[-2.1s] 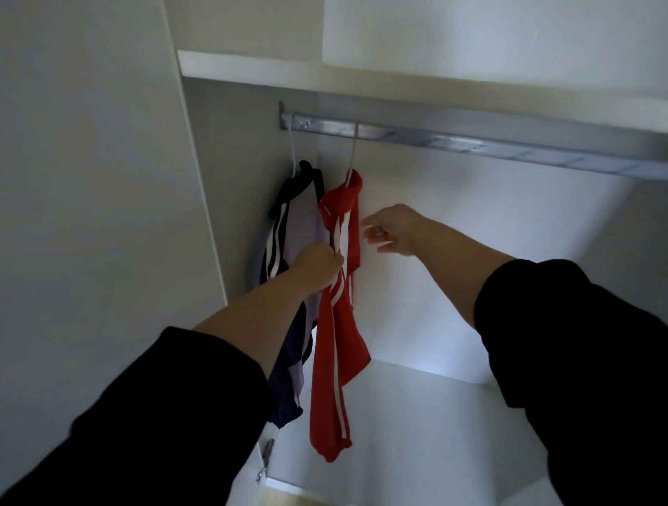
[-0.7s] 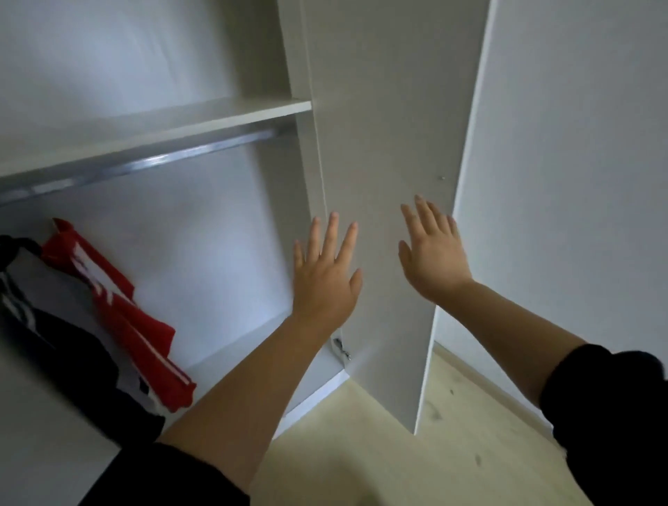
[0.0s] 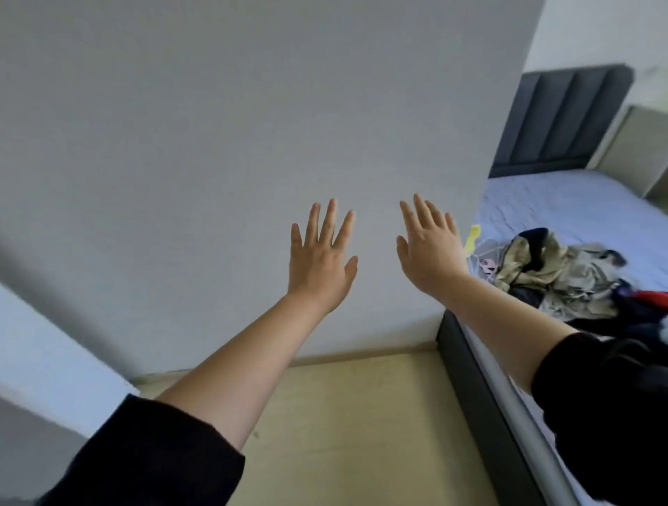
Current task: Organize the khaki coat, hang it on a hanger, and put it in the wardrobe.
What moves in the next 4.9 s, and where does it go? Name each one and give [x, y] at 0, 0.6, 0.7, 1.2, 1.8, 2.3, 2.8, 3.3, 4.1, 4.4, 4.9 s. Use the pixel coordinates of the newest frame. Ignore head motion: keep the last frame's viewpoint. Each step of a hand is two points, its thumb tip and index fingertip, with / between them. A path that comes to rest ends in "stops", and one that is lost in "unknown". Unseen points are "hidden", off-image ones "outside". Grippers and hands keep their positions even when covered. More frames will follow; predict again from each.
khaki coat: [582, 282] [582, 282] [582, 282] [582, 282] [582, 282] [577, 291] [581, 303] [575, 303] [546, 337] [542, 336] [530, 342]
left hand: [355, 252]/[347, 207] [484, 227]/[490, 196] [492, 221]/[499, 192] [524, 229]/[526, 208] [499, 303]/[493, 288] [515, 339]/[501, 328] [526, 352]/[526, 345] [520, 347]/[516, 340] [539, 351]/[517, 334] [498, 346]/[492, 336] [528, 356]/[516, 333]
right hand: [400, 233]/[406, 199] [513, 222]/[524, 204] [519, 219]/[530, 202] [550, 233]/[560, 223] [522, 310]/[529, 299] [533, 329]/[532, 332] [566, 358]/[557, 350] [579, 339]/[569, 339] [554, 354]/[551, 344] [550, 349]/[551, 350] [562, 355]/[560, 354]

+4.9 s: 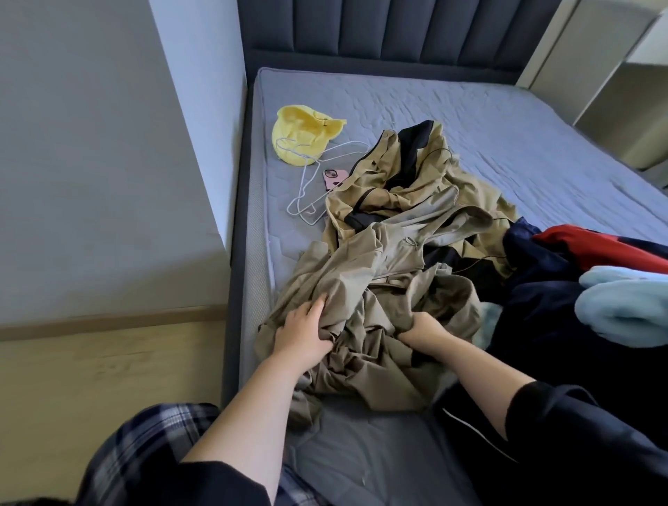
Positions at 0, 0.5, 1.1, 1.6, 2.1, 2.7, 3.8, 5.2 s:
khaki coat: [367, 308] [361, 307] [367, 297] [386, 277] [410, 269] [395, 261] [397, 298] [328, 219]
left hand: [331, 339]/[323, 292] [260, 285]/[265, 294] [301, 271]/[282, 257] [315, 298]/[303, 295] [298, 296]/[292, 277] [303, 314]/[299, 295] [336, 305]/[301, 248] outside/[234, 8]
right hand: [397, 336]/[397, 334] [375, 308]/[388, 272] [368, 317]/[362, 305] [396, 271]/[370, 223] [450, 178]/[448, 172] [383, 285]/[382, 287] [362, 260]/[373, 266] [357, 110]/[358, 115]

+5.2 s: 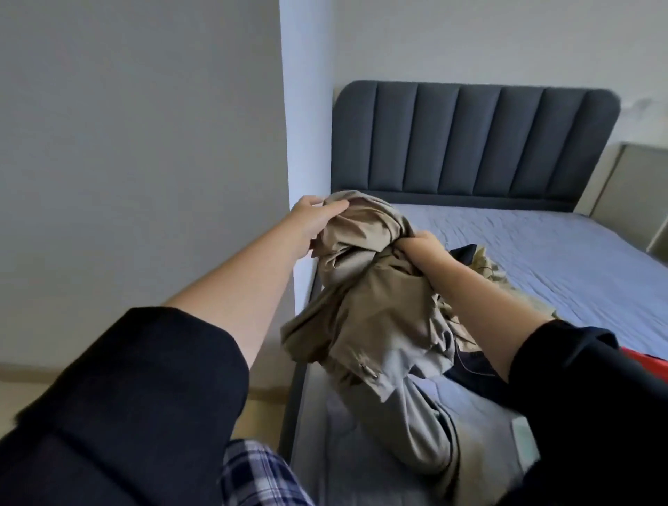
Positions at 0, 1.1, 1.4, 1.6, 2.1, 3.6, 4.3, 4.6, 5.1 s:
khaki coat: [381, 318] [387, 399] [393, 434] [395, 439] [397, 404] [382, 439] [384, 408] [390, 420] [381, 426]
left hand: [349, 199]/[333, 201] [347, 345]/[351, 357] [350, 363]/[354, 361] [378, 371]/[367, 362] [340, 338]/[349, 336] [304, 333]/[311, 349] [306, 297]/[317, 288] [390, 354]/[371, 313] [338, 314]/[339, 320]
right hand: [395, 248]/[394, 252] [441, 307]/[442, 311] [398, 366]/[422, 349] [425, 390]/[429, 374] [465, 336]/[443, 330] [419, 415]/[430, 422] [457, 320]/[445, 316] [429, 298]/[418, 305] [425, 323]/[431, 335]

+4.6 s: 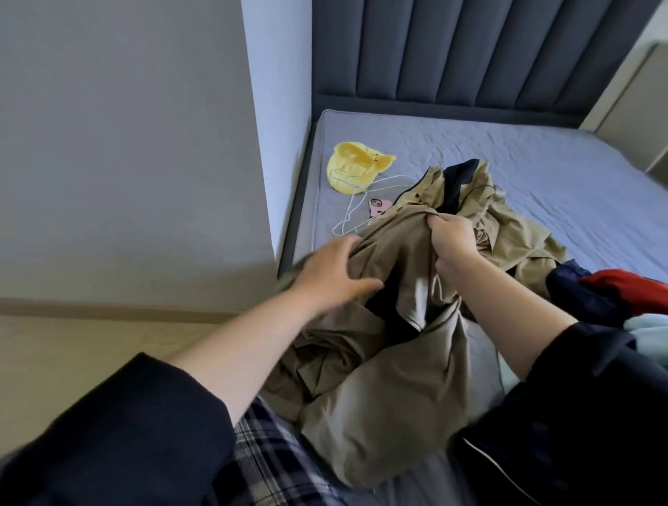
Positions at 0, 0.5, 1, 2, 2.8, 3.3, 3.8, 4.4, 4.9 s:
khaki coat: [376, 349] [366, 356] [366, 357] [367, 298] [351, 293] [341, 306] [334, 324] [352, 318] [347, 341]
left hand: [380, 282]/[358, 236] [319, 237]/[320, 244] [313, 239]/[320, 231] [342, 221]/[358, 207] [306, 176]/[310, 187] [308, 224]/[335, 239] [297, 263]/[306, 248] [295, 297]/[302, 253] [260, 307]/[264, 299]
right hand: [428, 218]/[414, 226] [420, 247]/[427, 260] [405, 273]/[393, 269] [451, 175]/[443, 173] [501, 176]/[494, 177] [360, 197]/[363, 159] [380, 347]/[399, 363] [419, 213]/[420, 214] [437, 286]/[437, 302]

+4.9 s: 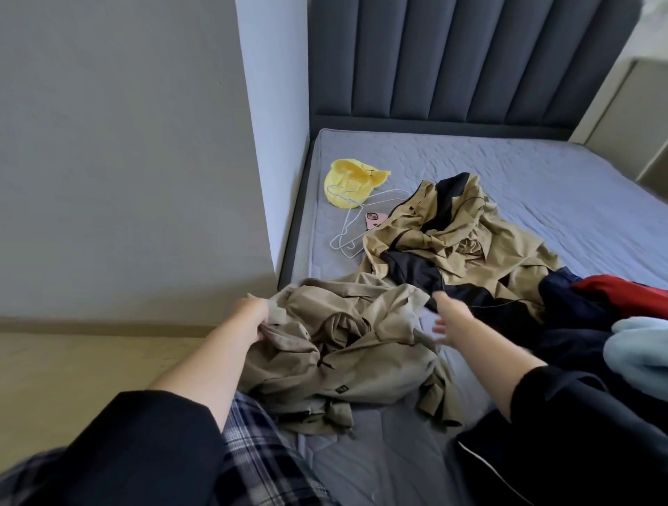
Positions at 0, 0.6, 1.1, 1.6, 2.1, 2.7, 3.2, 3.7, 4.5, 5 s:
khaki coat: [344, 349] [342, 344] [337, 253] [373, 193] [376, 242] [372, 270] [334, 308] [343, 317] [354, 294] [345, 96]
left hand: [259, 318]/[264, 310] [296, 274]/[304, 286] [282, 24]/[290, 52] outside [302, 247]/[316, 251] [321, 158]/[352, 154] [295, 107]/[317, 78] [281, 109]/[299, 80] [272, 149]/[279, 143] outside
right hand: [431, 294]/[431, 310] [384, 311]/[392, 319] [443, 65]/[438, 74] outside outside outside [373, 228]/[382, 244] [373, 230]/[371, 238] [410, 153]/[395, 142] outside

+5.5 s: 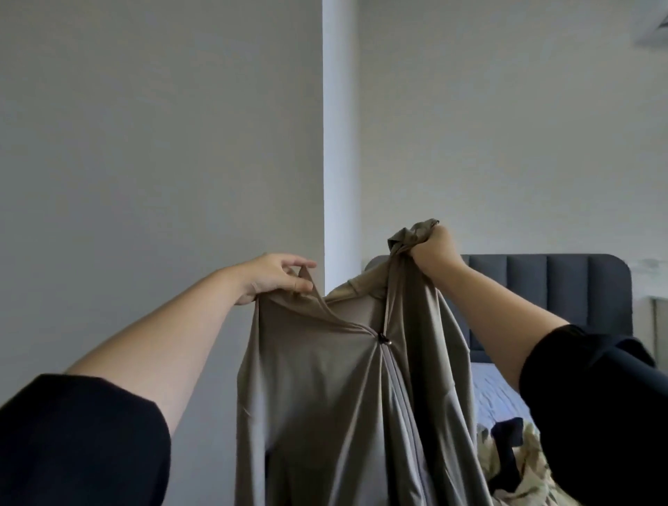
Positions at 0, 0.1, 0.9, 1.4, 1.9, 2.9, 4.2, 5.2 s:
khaki coat: [360, 391] [343, 392] [159, 405] [158, 423] [134, 433] [183, 422] outside [153, 466]
left hand: [310, 289]/[316, 267] [284, 318]/[301, 280] [133, 272]/[125, 270] [104, 287]/[106, 291] [98, 279]/[104, 277] [153, 339]/[163, 338] outside [39, 375]/[49, 360]
right hand: [421, 252]/[412, 247] [409, 254]/[398, 249] [230, 273]/[225, 274] [249, 281]/[226, 286] [197, 322]/[209, 324] [191, 280]/[179, 283] [147, 333]/[131, 358] [229, 313]/[233, 322]

